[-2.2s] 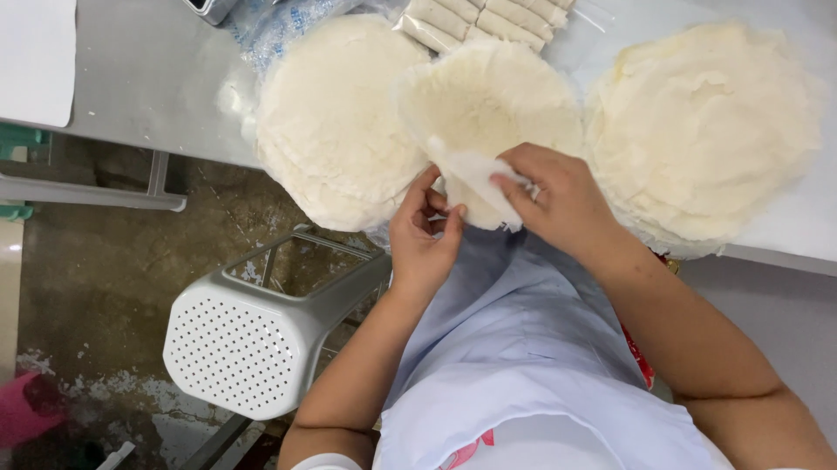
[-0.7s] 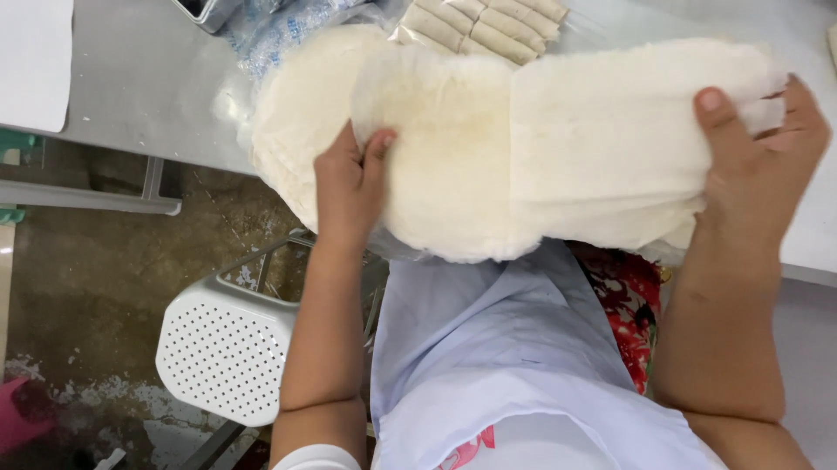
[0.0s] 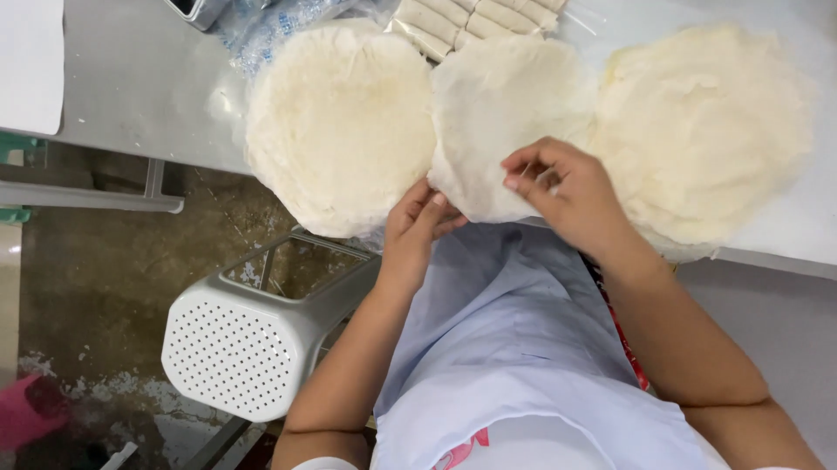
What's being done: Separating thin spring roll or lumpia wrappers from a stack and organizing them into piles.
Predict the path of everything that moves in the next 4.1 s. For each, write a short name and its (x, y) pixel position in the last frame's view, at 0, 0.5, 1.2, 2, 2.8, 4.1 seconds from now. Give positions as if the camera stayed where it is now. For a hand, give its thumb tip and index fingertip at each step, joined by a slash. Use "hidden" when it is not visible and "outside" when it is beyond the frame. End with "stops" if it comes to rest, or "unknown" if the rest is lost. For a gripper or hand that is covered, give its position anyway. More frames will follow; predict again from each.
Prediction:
thin round lumpia wrapper: (507, 127) (513, 120) (507, 134) (512, 187) (513, 198) (797, 146)
thin round lumpia wrapper: hidden hidden hidden (487, 227) (494, 225) (399, 176)
left hand: (443, 199)/(452, 172) (479, 215)/(461, 185) (466, 209)/(459, 189) (470, 205)/(471, 186) (472, 187)/(479, 167) (329, 135)/(338, 145)
right hand: (505, 185)/(507, 167) (473, 215)/(480, 204) (494, 194)/(503, 193) (495, 198)/(506, 185) (498, 183)/(507, 167) outside

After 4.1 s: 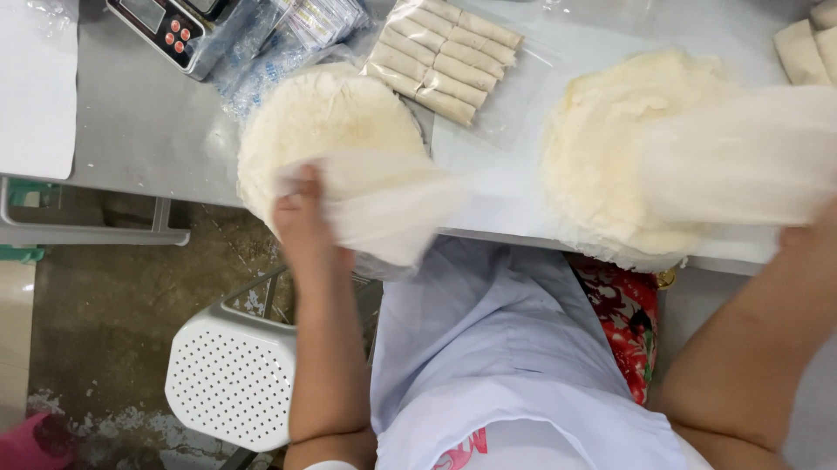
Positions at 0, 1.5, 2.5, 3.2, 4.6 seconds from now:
thin bunch of round lumpia wrappers: (332, 137) (378, 185) (475, 159) (483, 168) (481, 243)
thin round lumpia wrapper: (739, 157) (650, 156) stops
left hand: (308, 168)/(318, 177) (299, 205)/(327, 193) (415, 219)/(406, 197) (435, 219)/(416, 197) (413, 232)/(437, 186)
right hand: (817, 115)/(808, 118) (430, 174)/(430, 141) (505, 249)/(504, 238) (437, 220)/(441, 224) (507, 201)/(477, 180)

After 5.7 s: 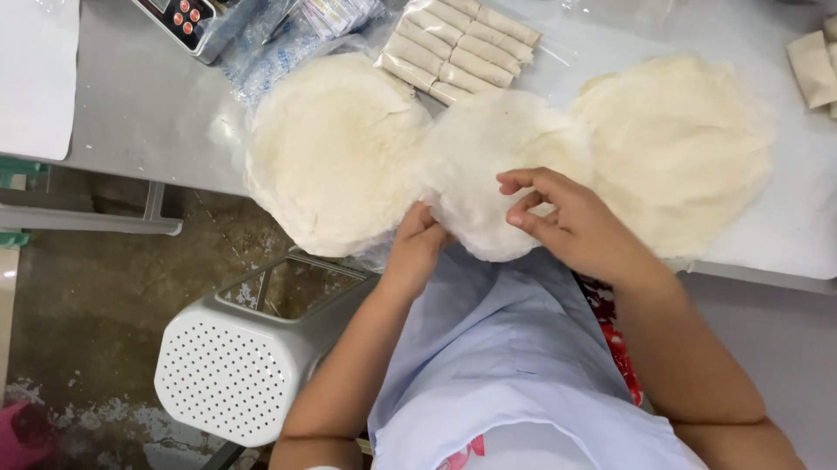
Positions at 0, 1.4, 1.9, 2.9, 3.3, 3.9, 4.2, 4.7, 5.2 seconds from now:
thin round lumpia wrapper: (504, 172) (501, 180) (506, 193) (502, 238) (547, 163) (512, 192) (510, 219) (525, 233) (526, 241)
left hand: (448, 230)/(465, 197) (460, 229)/(450, 206) (456, 224)/(449, 194) (452, 212)/(455, 212) (466, 207)/(483, 204) (475, 215)/(469, 188) (460, 221)/(472, 202) (467, 218)/(478, 196) (467, 221)/(483, 193)
right hand: (514, 212)/(502, 179) (473, 225)/(477, 223) (475, 214)/(478, 218) (504, 196)/(520, 215) (485, 208)/(474, 205) (488, 209)/(488, 208) (493, 216)/(505, 204) (526, 206)/(531, 186) (542, 207)/(524, 193)

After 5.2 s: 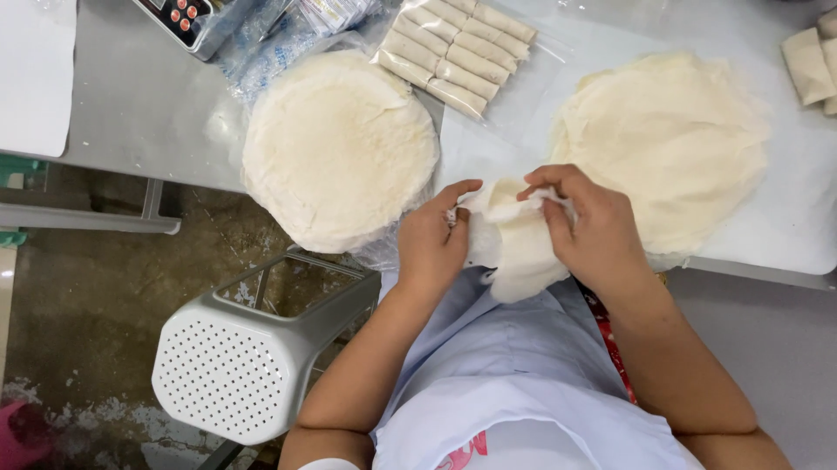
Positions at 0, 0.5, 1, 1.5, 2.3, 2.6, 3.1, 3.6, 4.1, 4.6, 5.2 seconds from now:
thin round lumpia wrapper: (523, 238) (572, 213) (617, 184) (670, 150) stops
torn translucent lumpia wrapper: (480, 235) (462, 217) (524, 159) (567, 130) (514, 155) (513, 156) (513, 160) (511, 159) (506, 167) (502, 169) (487, 181)
left hand: (464, 217)/(480, 189) (415, 181)/(427, 181) (522, 158)/(520, 149) (454, 182)/(477, 151) (473, 203)/(467, 194) (471, 205)/(461, 192) (472, 215)/(452, 202) (474, 231)/(451, 216) (480, 229)/(461, 205) (479, 234)/(472, 218) (484, 237)/(483, 212)
right hand: (539, 203)/(520, 188) (604, 181)/(610, 182) unknown

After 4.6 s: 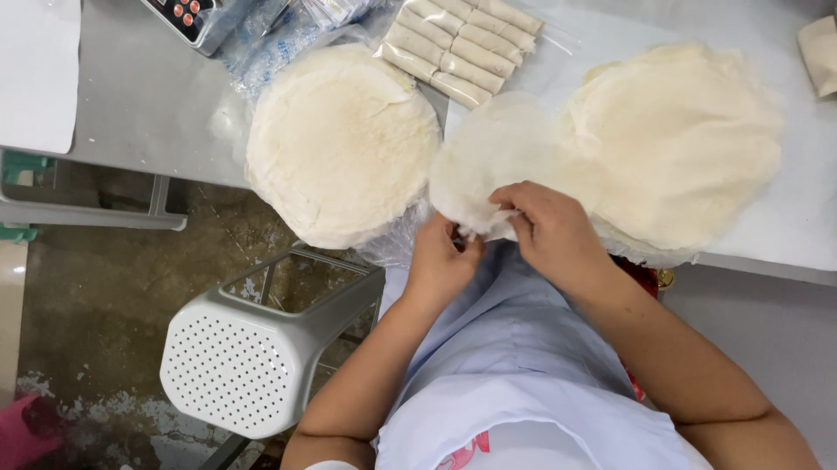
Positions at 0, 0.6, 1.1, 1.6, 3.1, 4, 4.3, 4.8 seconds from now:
torn translucent lumpia wrapper: (504, 163) (488, 176) (509, 198) (528, 213) (549, 208) (569, 182) (586, 178) (592, 169)
left hand: (480, 229)/(473, 213) (485, 232)/(484, 207) (488, 208)/(487, 187) (490, 211)/(493, 195) (522, 149)/(530, 151) (584, 151)/(560, 134) (540, 131)/(553, 139) (604, 167)/(573, 142)
right hand: (507, 212)/(495, 202) (537, 221)/(509, 199) (519, 192)/(523, 189) (547, 179)/(554, 180) (575, 146)/(583, 153) (599, 151)/(593, 141) (623, 138)/(617, 141) (622, 143)/(625, 144)

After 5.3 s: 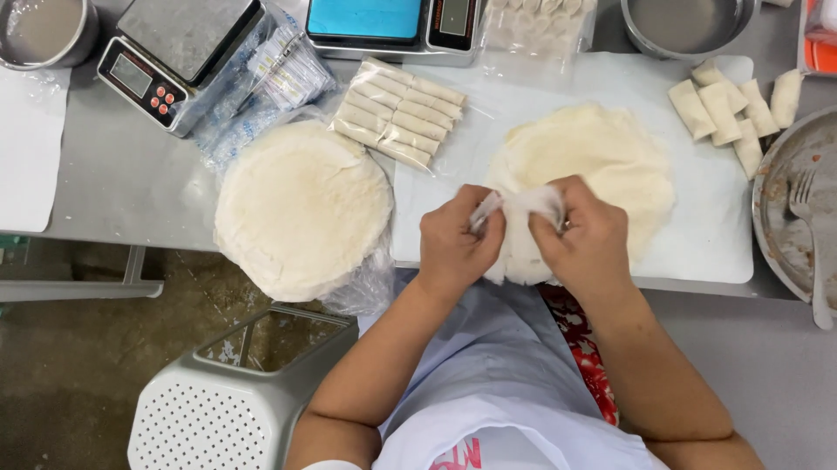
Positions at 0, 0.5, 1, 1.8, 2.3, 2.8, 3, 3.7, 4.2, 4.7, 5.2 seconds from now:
torn translucent lumpia wrapper: (521, 231) (521, 220) (495, 217) (504, 212) (509, 224) (508, 233) (508, 226) (504, 238) (503, 219) (484, 211) (431, 226)
torn translucent lumpia wrapper: hidden hidden hidden hidden hidden hidden hidden hidden (541, 213) (531, 218) (585, 211)
left hand: (489, 208)/(489, 198) (517, 205)/(510, 192) (417, 186)/(475, 180) (473, 210)/(489, 203) (478, 201)/(482, 206) (486, 204)/(481, 211) (480, 204)/(474, 206) (479, 201)/(490, 205) (476, 220)/(471, 202) (456, 215)/(461, 214) (400, 199)/(409, 202)
right hand: (540, 210)/(544, 206) (543, 200)/(539, 195) (559, 215)/(584, 205) (512, 196)/(528, 188) (529, 187)/(536, 191) (508, 210)/(523, 188) (527, 184)/(542, 198) (532, 204)/(531, 199) (550, 190)/(572, 205) (533, 192)/(544, 188) (628, 156)/(626, 145)

